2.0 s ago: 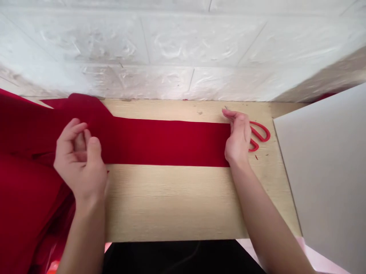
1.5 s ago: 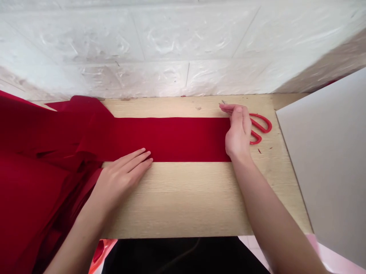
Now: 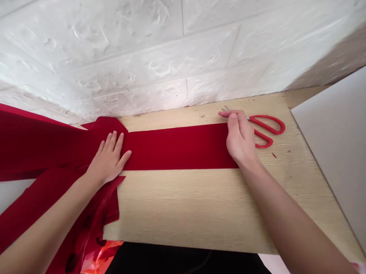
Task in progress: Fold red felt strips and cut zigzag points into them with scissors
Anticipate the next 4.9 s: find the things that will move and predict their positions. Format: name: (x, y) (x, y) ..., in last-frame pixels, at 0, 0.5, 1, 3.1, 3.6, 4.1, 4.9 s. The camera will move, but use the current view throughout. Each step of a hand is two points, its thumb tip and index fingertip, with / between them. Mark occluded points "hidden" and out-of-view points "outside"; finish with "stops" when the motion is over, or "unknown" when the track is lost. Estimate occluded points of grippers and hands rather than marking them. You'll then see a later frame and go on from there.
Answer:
left hand: (129, 149)/(121, 133) (129, 151)/(115, 135) (130, 151)/(115, 135) (140, 149)/(137, 134) (170, 167)/(172, 165) (168, 164)/(172, 164) (173, 164)/(171, 164)

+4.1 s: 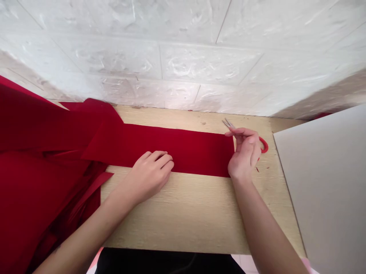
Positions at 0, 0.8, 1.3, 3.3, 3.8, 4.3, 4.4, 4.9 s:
long red felt strip: (166, 148) (166, 144) (165, 142) (165, 142) (166, 134) stops
left hand: (166, 166)/(169, 167) (171, 167)/(168, 167) (157, 159)/(167, 162) unknown
right hand: (252, 137)/(233, 134) (198, 165)/(194, 171) (200, 169)/(200, 169) (220, 157)/(217, 159) (224, 149)/(220, 151) (222, 149)/(220, 151) (223, 144)/(222, 146) (221, 130)/(221, 134)

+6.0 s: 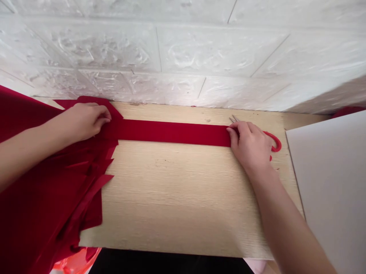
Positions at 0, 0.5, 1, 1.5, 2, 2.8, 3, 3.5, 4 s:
left hand: (105, 120)/(107, 120) (104, 119)/(107, 119) (106, 119)/(108, 119) (108, 119)/(108, 118) (108, 118)/(105, 119) (107, 117)/(106, 117) (108, 116)/(105, 113) (228, 137)/(228, 126) (200, 131)/(205, 116)
right hand: (231, 128)/(231, 129) (231, 129)/(231, 129) (232, 129)/(232, 128) (238, 129)/(234, 127) (240, 129)/(235, 127) (243, 128)/(238, 126) (243, 128)/(238, 127) (244, 129)/(238, 128) (247, 129)/(238, 128)

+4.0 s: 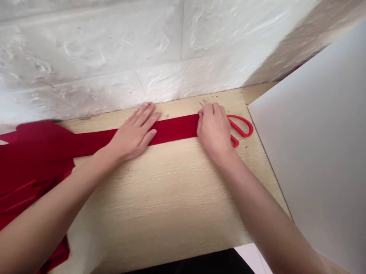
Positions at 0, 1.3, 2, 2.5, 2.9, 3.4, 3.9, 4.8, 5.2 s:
long red felt strip: (130, 139) (131, 136) (123, 137) (122, 137) (119, 131) (115, 134) (117, 135) (115, 139) (116, 140)
left hand: (156, 129)/(161, 112) (112, 99)/(113, 109) (184, 123)/(177, 118) (183, 121)/(180, 120) (176, 117)/(173, 116) (188, 115)/(189, 117) (189, 111)/(191, 112) (190, 110)/(193, 111) (192, 110)/(194, 114)
right hand: (205, 114)/(199, 115) (204, 115)/(198, 115) (208, 110)/(203, 108) (200, 114)/(200, 114) (193, 117)/(192, 122) (191, 118)/(189, 121) (198, 113)/(198, 108) (198, 111)/(199, 111) (198, 112)/(199, 111)

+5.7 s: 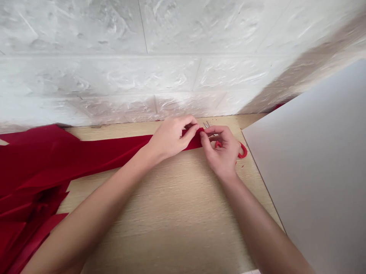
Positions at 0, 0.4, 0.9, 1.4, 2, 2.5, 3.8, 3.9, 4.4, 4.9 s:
left hand: (197, 127)/(199, 132) (197, 129)/(202, 132) (197, 129)/(200, 130) (197, 129)/(200, 130) (197, 133)/(200, 136) stops

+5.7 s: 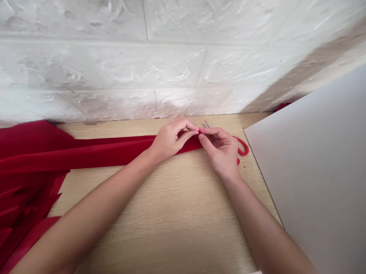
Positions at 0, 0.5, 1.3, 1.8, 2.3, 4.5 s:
long red felt strip: (124, 151) (123, 151) (123, 151) (124, 151) (123, 152) (113, 138)
left hand: (197, 131)/(195, 134) (196, 131)/(196, 132) (192, 124)/(192, 126) (193, 120)/(194, 123) (193, 122)/(195, 126) (74, 113)/(72, 130)
right hand: (198, 134)/(200, 131) (199, 134)/(201, 132) (203, 134)/(204, 134) (205, 136)/(205, 136) (205, 137)/(207, 138) (179, 118)/(185, 123)

